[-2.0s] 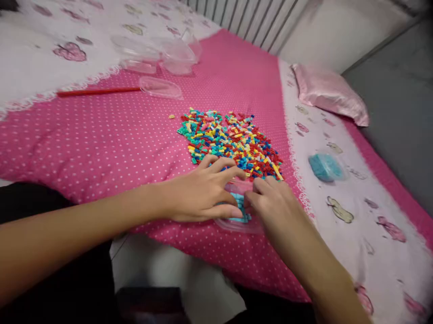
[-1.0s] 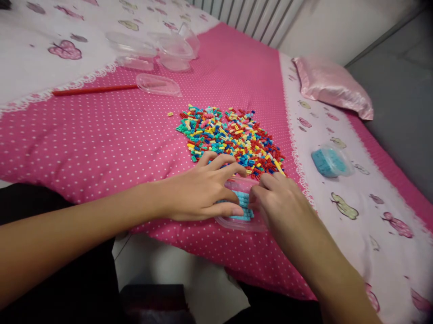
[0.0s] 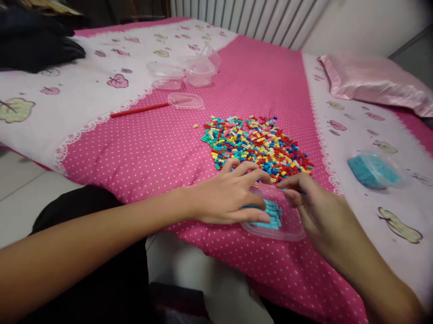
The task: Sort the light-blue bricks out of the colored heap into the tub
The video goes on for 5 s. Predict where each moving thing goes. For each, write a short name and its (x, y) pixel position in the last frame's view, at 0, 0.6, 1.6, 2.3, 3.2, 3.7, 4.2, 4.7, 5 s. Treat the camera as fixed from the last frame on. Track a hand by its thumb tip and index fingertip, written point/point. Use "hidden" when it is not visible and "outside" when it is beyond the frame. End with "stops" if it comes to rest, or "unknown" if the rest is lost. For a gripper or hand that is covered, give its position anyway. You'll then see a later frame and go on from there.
small light-blue brick: hidden (271, 194) (255, 210) hidden hidden hidden hidden hidden hidden
small light-blue brick: hidden hidden hidden hidden hidden hidden hidden (286, 186) (268, 195)
left hand: (270, 226)/(264, 211) (270, 196)/(264, 189) (251, 227)/(255, 198) (248, 215)/(260, 181) (243, 212)/(259, 182) (242, 214)/(256, 182) (238, 226)/(265, 186) (265, 189)/(263, 186) (270, 192)/(259, 188)
right hand: (285, 189)/(280, 192) (278, 193)/(274, 198) (259, 207)/(265, 219) (250, 210)/(259, 214) (253, 203)/(253, 210) (254, 204)/(253, 210) (321, 164)/(317, 186) (289, 189)/(275, 183) (267, 196)/(266, 194)

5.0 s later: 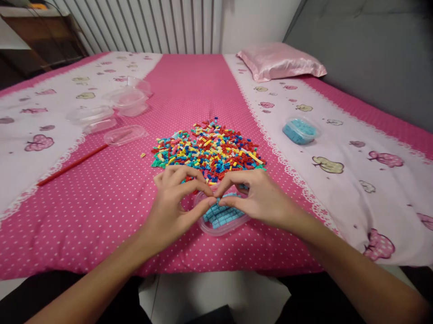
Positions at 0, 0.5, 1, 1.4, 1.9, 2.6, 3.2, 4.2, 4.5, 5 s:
small light-blue brick: hidden hidden hidden hidden hidden hidden hidden (229, 176) (233, 181) (224, 203)
left hand: (217, 198)/(211, 196) (219, 202)/(212, 200) (215, 250)/(213, 227) (217, 252)/(213, 229) (217, 247)/(210, 229) (215, 244)/(208, 228) (216, 239)/(211, 222) (218, 226)/(218, 218) (219, 231)/(217, 222) (224, 245)/(217, 231)
right hand: (218, 201)/(215, 201) (219, 199)/(215, 203) (226, 211)/(224, 213) (220, 210)/(221, 217) (218, 211)/(216, 216) (221, 207)/(224, 217) (229, 177)/(223, 185) (229, 177)/(228, 187) (235, 183)/(225, 185) (229, 202)/(224, 205)

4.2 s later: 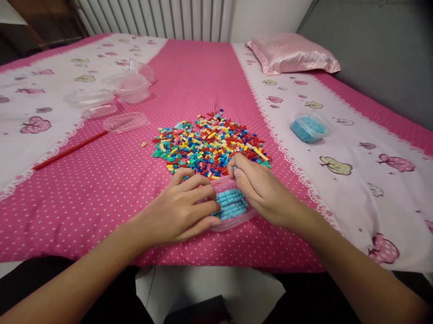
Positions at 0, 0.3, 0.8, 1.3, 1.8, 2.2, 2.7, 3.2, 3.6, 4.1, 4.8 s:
small light-blue brick: (235, 169) (238, 176) (227, 198) (228, 208) (230, 210) hidden hidden hidden hidden hidden hidden
left hand: (220, 221)/(219, 213) (221, 226)/(218, 217) (225, 241)/(218, 226) (223, 238)/(219, 222) (227, 238)/(221, 222) (228, 240)/(218, 223) (227, 240)/(221, 223) (228, 241)/(219, 223) (226, 239)/(217, 224) (224, 239)/(214, 227) (225, 240)/(214, 226)
right hand: (234, 170)/(233, 181) (240, 177)/(229, 179) (232, 197)/(227, 200) (232, 203)/(232, 208) (229, 206)/(232, 204) (230, 200)/(233, 201) (231, 205)/(234, 205) (234, 198)/(240, 207) (231, 210)/(237, 212) (241, 203)/(247, 208) (239, 194)/(245, 202)

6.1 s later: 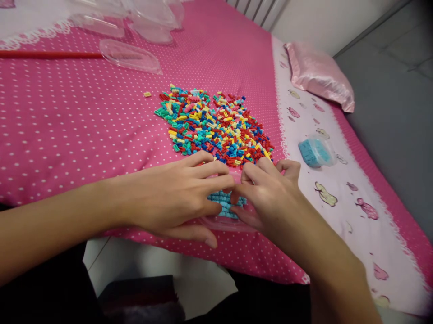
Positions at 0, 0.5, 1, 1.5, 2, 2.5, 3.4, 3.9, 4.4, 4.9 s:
small light-blue brick: hidden hidden hidden hidden hidden hidden hidden (248, 129) (238, 208) (235, 211)
left hand: (217, 243)/(216, 212) (219, 243)/(218, 214) (216, 240)/(211, 215) (207, 148)/(222, 143) (199, 135)/(206, 121) (234, 77)/(233, 86) (235, 123)/(231, 122) (248, 128)/(248, 125) (251, 149)/(238, 152) (249, 153)/(241, 157)
right hand: (232, 200)/(237, 200) (231, 202)/(236, 198) (231, 198)/(235, 200) (265, 162)/(262, 161) (254, 164)/(258, 147) (264, 107)/(262, 105) (243, 122)/(238, 119) (248, 130)/(250, 125) (252, 207)/(240, 215) (249, 203)/(239, 212)

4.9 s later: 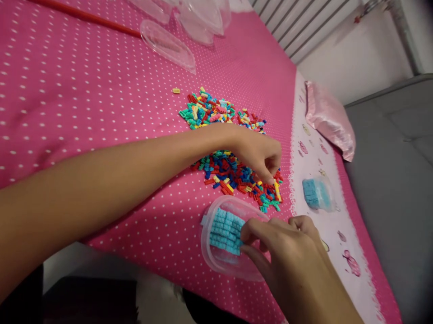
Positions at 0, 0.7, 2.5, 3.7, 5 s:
left hand: (269, 184)/(260, 186) (266, 184)/(258, 185) (266, 151)/(255, 156) (251, 113)/(253, 115) (261, 121)/(258, 120)
right hand: (256, 239)/(245, 247) (250, 234)/(244, 249) (292, 282)/(284, 264) (302, 243)/(265, 204) (279, 135)/(268, 129)

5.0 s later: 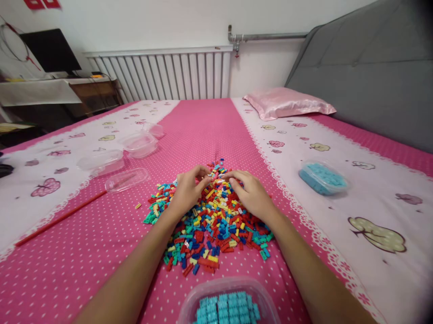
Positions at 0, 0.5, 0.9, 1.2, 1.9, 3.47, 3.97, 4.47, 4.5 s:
left hand: (211, 177)/(211, 176) (217, 183)/(216, 174) (206, 186)/(210, 186) (212, 185)/(213, 185) (223, 167)/(221, 162) (216, 167)/(214, 160) (226, 171)/(228, 168) (232, 160)/(229, 157) (231, 163)/(226, 158)
right hand: (229, 179)/(219, 179) (225, 183)/(220, 180) (227, 183)/(222, 183) (226, 183)/(219, 182) (232, 171)/(234, 173) (260, 157)/(247, 157) (251, 159)/(240, 160) (254, 159)/(243, 161) (255, 160)/(244, 161)

